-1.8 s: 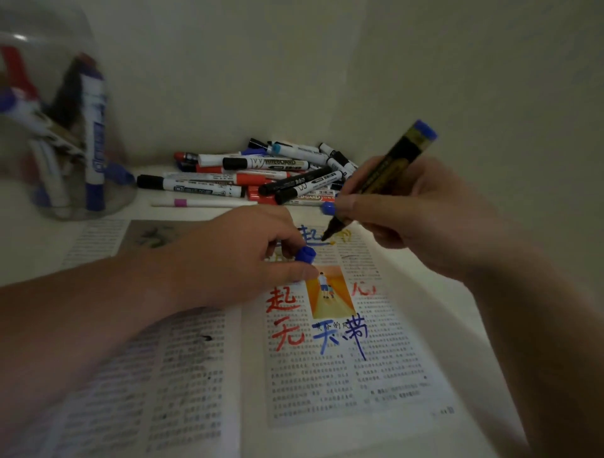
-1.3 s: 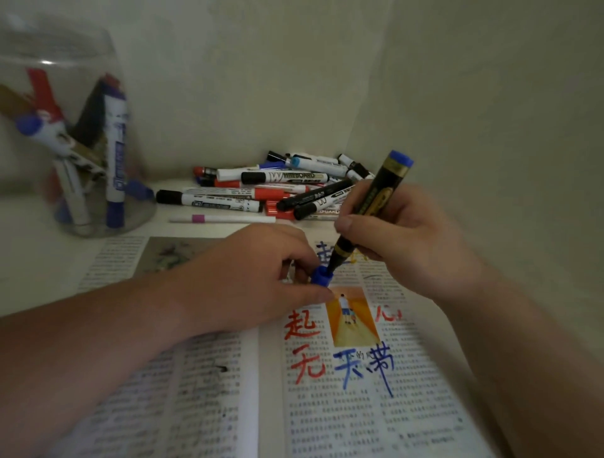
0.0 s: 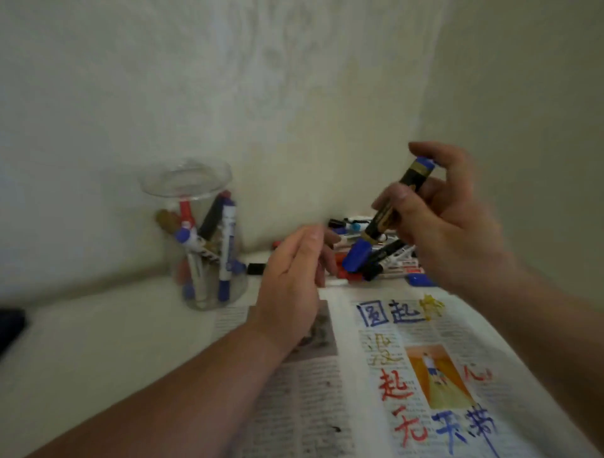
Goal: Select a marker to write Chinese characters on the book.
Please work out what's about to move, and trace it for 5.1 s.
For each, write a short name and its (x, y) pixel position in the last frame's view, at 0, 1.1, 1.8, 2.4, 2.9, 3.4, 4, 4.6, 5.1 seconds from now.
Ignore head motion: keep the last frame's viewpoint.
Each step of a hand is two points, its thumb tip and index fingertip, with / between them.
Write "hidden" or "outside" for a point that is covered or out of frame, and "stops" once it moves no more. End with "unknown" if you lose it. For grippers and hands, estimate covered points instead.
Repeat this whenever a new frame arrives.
slim white pen with pink band: (335, 282) (335, 282) (335, 282) (326, 283) (404, 264) (411, 251) (454, 249) (575, 371) (590, 379)
left hand: (320, 226)/(341, 247) (290, 249)/(302, 257) (316, 285)/(329, 271) (298, 281)/(310, 274) (380, 292)/(395, 282) (382, 273)/(402, 271) (380, 306)/(402, 285) (414, 340)/(424, 336) (418, 340)/(419, 329)
right hand: (393, 188)/(410, 151) (317, 175)/(319, 175) (439, 274)/(423, 270) (403, 277)/(398, 272) (396, 281)/(385, 268) (393, 251)/(382, 263) (414, 247)/(421, 267) (521, 387)/(524, 382) (528, 398)/(528, 397)

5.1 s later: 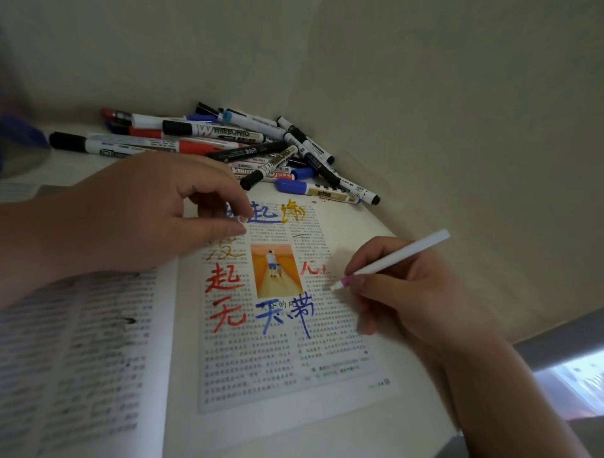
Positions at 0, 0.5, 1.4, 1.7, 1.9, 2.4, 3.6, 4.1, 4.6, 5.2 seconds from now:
slim white pen with pink band: (392, 259) (383, 260) (382, 263) (380, 271) (403, 229) (293, 158) (293, 160) (299, 159) (339, 136) (318, 151)
small white pen cap: hidden hidden hidden hidden hidden (208, 172) hidden hidden hidden (226, 190)
left hand: (250, 224)/(258, 217) (261, 258)/(251, 246) (245, 259)/(249, 245) (245, 261)/(250, 249) (247, 264)/(254, 249) (222, 187)/(236, 187) (233, 182)/(227, 201) (220, 182)/(228, 205) (211, 184)/(221, 200) (221, 201)/(246, 160)
right hand: (346, 282)/(347, 282) (338, 280)/(341, 283) (332, 283)/(344, 290) (336, 301)/(339, 303) (350, 256)/(357, 254) (272, 146)/(278, 163) (259, 153)/(257, 169) (257, 153)/(250, 167) (307, 111)/(297, 144) (289, 143)/(294, 156)

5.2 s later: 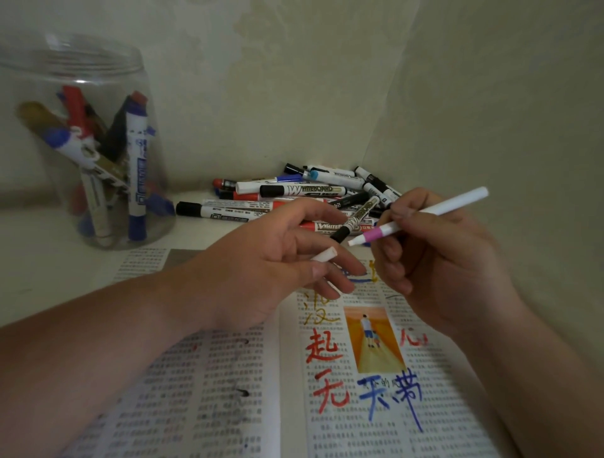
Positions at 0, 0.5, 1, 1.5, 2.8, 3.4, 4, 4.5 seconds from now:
slim white pen with pink band: (420, 216) (401, 231) (377, 242) (381, 217) hidden hidden hidden hidden
small white pen cap: (325, 256) (330, 268) (315, 270) (322, 248) hidden hidden hidden hidden
left hand: (320, 267)/(345, 227) (329, 279)/(352, 232) (333, 270)/(353, 220) (337, 257)/(327, 245) unknown
right hand: (393, 213)/(399, 226) (370, 234)/(373, 246) (343, 245)/(351, 262) (388, 188)/(403, 168) unknown

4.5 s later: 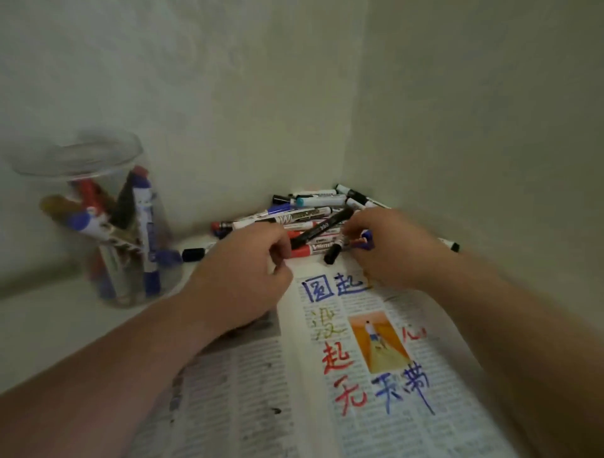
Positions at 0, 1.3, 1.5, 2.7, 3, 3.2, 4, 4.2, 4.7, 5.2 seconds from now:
white whiteboard marker with black end: (347, 238) (351, 221) (345, 245) (482, 276) (508, 318) (511, 315) (504, 321) (503, 317) (509, 314) (507, 311)
black marker cap: (332, 253) (301, 251) (304, 256) (325, 291) (336, 313) (339, 311) (336, 311) stops
left hand: (280, 267)/(290, 261) (311, 257)/(324, 228) (316, 263)/(331, 254) (350, 312)/(360, 298) (354, 336)/(355, 314) (359, 331)/(348, 321) (353, 325)/(355, 313) (351, 321)/(354, 309) stops
right hand: (355, 245)/(340, 232) (341, 211)/(357, 225) (317, 243)/(339, 252) (432, 302)/(444, 298) (462, 341)/(463, 340) (458, 331)/(469, 339) (447, 340)/(459, 347) (447, 337)/(458, 344) (458, 341)/(467, 345) (459, 340)/(468, 344)

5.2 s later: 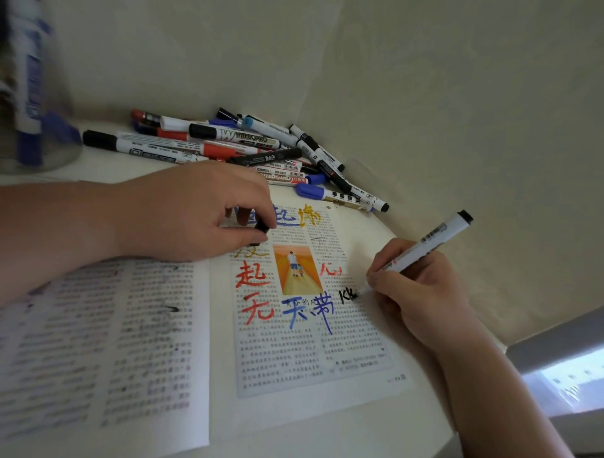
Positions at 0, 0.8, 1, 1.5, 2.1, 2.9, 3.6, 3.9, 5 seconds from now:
white whiteboard marker with black end: (418, 250) (418, 255) (420, 256) (416, 260) (391, 135) (314, 168) (301, 167) (286, 166) hidden
left hand: (273, 235)/(281, 230) (273, 237)/(280, 231) (272, 238)/(281, 232) (274, 235)/(280, 231) (272, 240)/(302, 156) (276, 238)/(300, 161) (277, 230)/(270, 222) (275, 222)/(269, 223) unknown
right hand: (370, 277)/(376, 281) (372, 287)/(381, 289) (369, 286)/(379, 289) (367, 293)/(375, 292) (332, 165)/(341, 164) (272, 186)/(283, 187) (263, 188)/(269, 190) (250, 195)/(252, 193) unknown

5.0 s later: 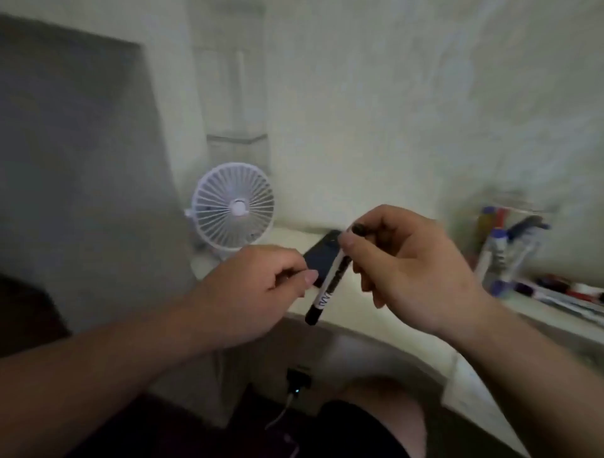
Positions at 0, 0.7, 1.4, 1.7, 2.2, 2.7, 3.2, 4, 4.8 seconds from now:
white whiteboard marker with black end: (338, 270) outside hidden hidden hidden hidden hidden outside (572, 257)
black marker cap: (312, 315) outside hidden hidden hidden hidden hidden (55, 447) outside
left hand: (320, 273)/(305, 290) outside outside (54, 420)/(45, 426) outside outside outside outside (595, 277)/(583, 257)
right hand: (343, 235)/(350, 245) outside (22, 421)/(17, 420) (63, 411)/(59, 407) (70, 425)/(61, 412) (90, 426)/(70, 411) (100, 413)/(86, 400) (16, 449)/(14, 452) outside

